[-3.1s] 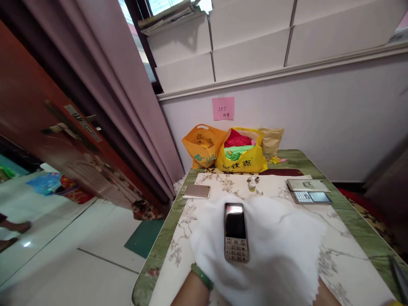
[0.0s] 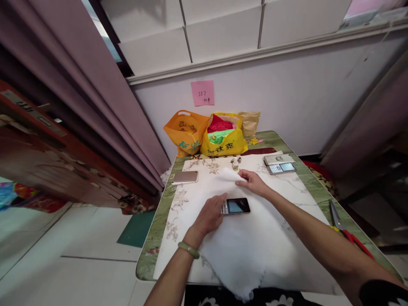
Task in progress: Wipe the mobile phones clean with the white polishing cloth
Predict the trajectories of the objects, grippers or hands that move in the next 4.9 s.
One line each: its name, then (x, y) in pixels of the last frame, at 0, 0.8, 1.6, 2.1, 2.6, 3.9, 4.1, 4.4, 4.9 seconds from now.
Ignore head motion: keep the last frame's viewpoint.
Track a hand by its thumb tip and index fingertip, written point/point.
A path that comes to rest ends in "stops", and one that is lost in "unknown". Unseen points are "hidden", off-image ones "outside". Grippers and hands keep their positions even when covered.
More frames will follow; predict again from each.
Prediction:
silver keypad mobile phone: (233, 207) hidden (224, 206) (227, 214) (220, 222) (221, 222) (222, 219) (220, 222) (224, 212)
white polishing cloth: (237, 231) (238, 232) (239, 239) (243, 239) (241, 243) (238, 240) (239, 240) (239, 241) (237, 236)
left hand: (220, 217)/(228, 196) (226, 239)/(229, 239) (220, 214)/(223, 196) (221, 221)/(222, 203) (226, 229)/(212, 212) stops
right hand: (238, 183)/(238, 181) (221, 213)/(218, 197) (232, 187)/(231, 186) (237, 204)/(237, 203) (223, 220)/(221, 216) (220, 211)/(225, 211) (219, 210)/(223, 210) (219, 211)/(224, 212) (227, 190)/(232, 192)

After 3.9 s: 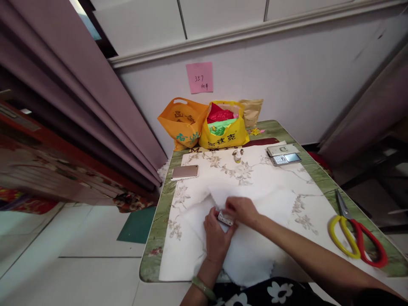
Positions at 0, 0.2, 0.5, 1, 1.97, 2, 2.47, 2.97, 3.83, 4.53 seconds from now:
silver keypad mobile phone: (226, 218) (226, 215) (225, 217) (229, 207) (222, 209) (222, 207) (229, 205) (228, 211) (236, 207) (229, 212)
white polishing cloth: (244, 235) (245, 234) (245, 236) (243, 231) (244, 231) (244, 231) (245, 227) (250, 239) (250, 230) (252, 225)
left hand: (230, 224)/(214, 208) (231, 224)/(214, 208) (230, 224)/(215, 208) (231, 225)/(215, 209) (222, 215)/(220, 210) (222, 215)/(220, 211) (227, 222)/(217, 206) (225, 227)/(231, 215) (228, 228)/(228, 204) (227, 208)/(233, 203)
right hand: (225, 206)/(229, 206) (224, 205)/(228, 205) (224, 207)/(228, 207) (230, 184)/(235, 187) (222, 200)/(225, 202) (223, 197)/(227, 198) (241, 177)/(242, 178) (231, 200)/(231, 201) (245, 187)/(242, 192) (248, 177)/(247, 180)

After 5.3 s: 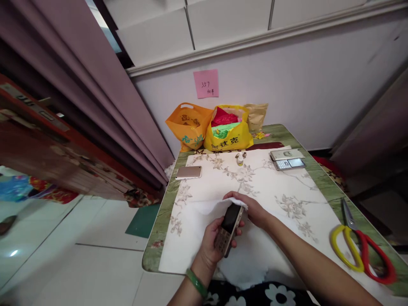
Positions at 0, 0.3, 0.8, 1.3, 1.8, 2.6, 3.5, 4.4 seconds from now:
silver keypad mobile phone: (229, 229) (237, 226) hidden hidden hidden (219, 220) (224, 209) hidden
white polishing cloth: (245, 235) (226, 208) (232, 218) (225, 219) (230, 215) (230, 213) (239, 215) (222, 208)
left hand: (225, 216)/(238, 218) (230, 214)/(247, 215) (215, 209)/(218, 201) unknown
right hand: (232, 195)/(225, 203) (240, 181)/(238, 186) (229, 203)/(224, 201) (214, 220)/(212, 198) (225, 253)/(217, 219) (221, 221)/(216, 200) (254, 184)/(259, 177) (212, 221)/(208, 203)

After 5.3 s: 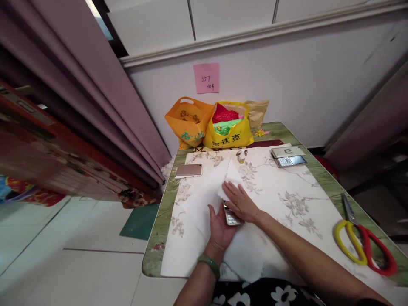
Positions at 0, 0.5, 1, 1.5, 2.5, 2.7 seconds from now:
white polishing cloth: (222, 201) (227, 209) (223, 201) (220, 202) stops
left hand: (213, 202)/(228, 196) (217, 203)/(228, 198) (224, 203)/(228, 197) (227, 203)/(233, 200) unknown
right hand: (225, 204)/(223, 186) (242, 214)/(236, 201) (226, 194)/(228, 177) (232, 192)/(233, 181) (224, 212)/(216, 207) (225, 200)/(219, 197)

